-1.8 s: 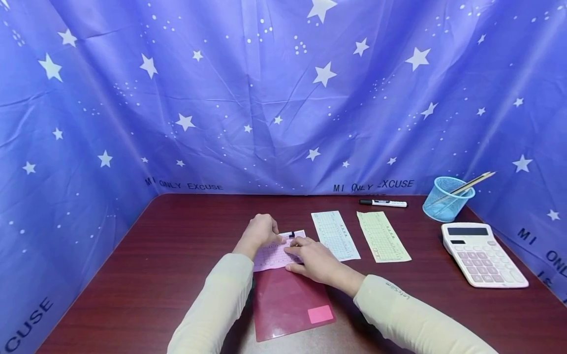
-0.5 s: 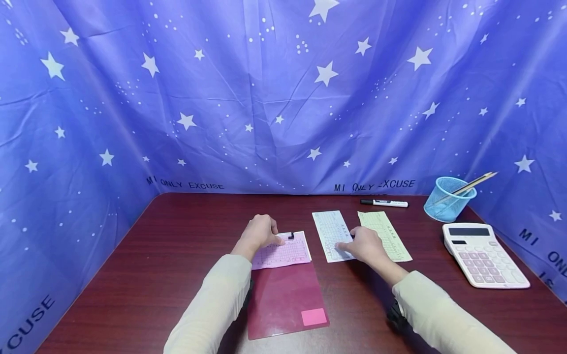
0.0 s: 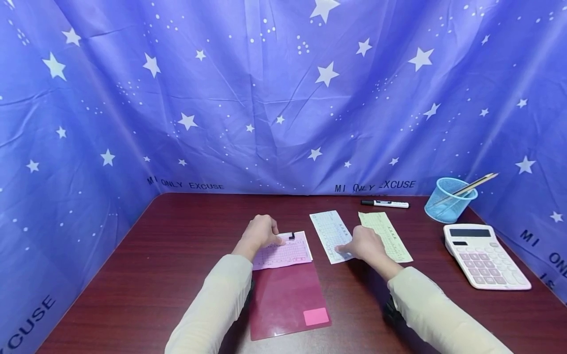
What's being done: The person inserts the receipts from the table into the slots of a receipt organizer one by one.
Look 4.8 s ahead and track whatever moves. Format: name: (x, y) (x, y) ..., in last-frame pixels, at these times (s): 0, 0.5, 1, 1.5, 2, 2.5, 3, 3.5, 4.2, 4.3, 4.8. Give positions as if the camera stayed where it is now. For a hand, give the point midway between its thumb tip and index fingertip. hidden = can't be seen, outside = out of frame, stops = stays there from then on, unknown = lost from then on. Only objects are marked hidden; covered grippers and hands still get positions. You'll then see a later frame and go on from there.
pale blue receipt: (333, 236) (334, 236) (337, 235) (340, 231) (341, 226) (324, 246) (292, 266) (288, 267) (284, 265) (283, 263) (278, 258)
right hand: (351, 249) (350, 248) (353, 249) (354, 245) (363, 229) (343, 230) (311, 248) (310, 242) (295, 266) (293, 264) (290, 259)

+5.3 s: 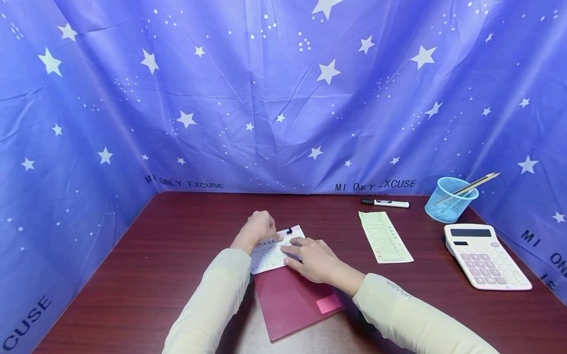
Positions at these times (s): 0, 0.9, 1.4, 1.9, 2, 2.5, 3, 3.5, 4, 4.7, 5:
pale yellow receipt: (385, 237) (385, 237) (385, 237) (385, 237) (385, 237) (384, 237) (385, 237) (386, 239) (383, 235) (356, 223) (329, 239)
right hand: (288, 256) (286, 255) (289, 254) (333, 243) (344, 239) (390, 238) (406, 248) (406, 254) (402, 246) (379, 226) (350, 234)

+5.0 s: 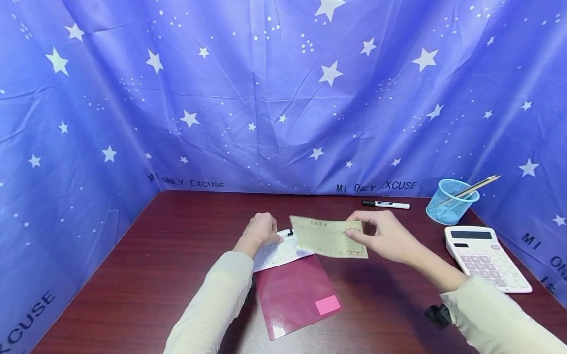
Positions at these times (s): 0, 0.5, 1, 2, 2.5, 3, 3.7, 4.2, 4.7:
pale yellow receipt: (330, 238) (296, 264) (288, 262) (285, 263) (284, 261) (282, 259) (280, 258) (279, 253) (279, 252)
right hand: (351, 234) (320, 249) (307, 251) (302, 269) (300, 267) (298, 264) (294, 260) (291, 254) (290, 251)

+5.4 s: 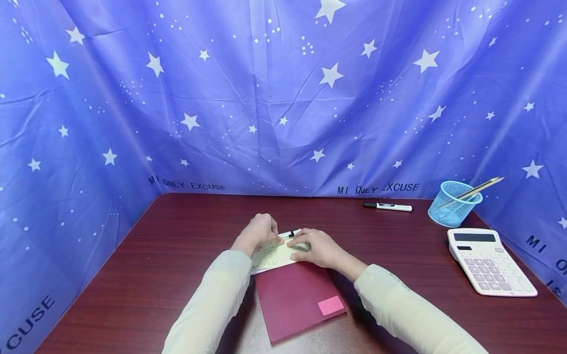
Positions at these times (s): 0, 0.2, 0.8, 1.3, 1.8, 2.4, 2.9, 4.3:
pale yellow receipt: (280, 254) (280, 255) (282, 252) (290, 253) (295, 252) stops
left hand: (282, 243) (283, 243) (285, 243) (293, 242) (299, 243) (300, 243) (300, 243) (281, 259)
right hand: (293, 254) (295, 257) (296, 260) (303, 260) (309, 260) stops

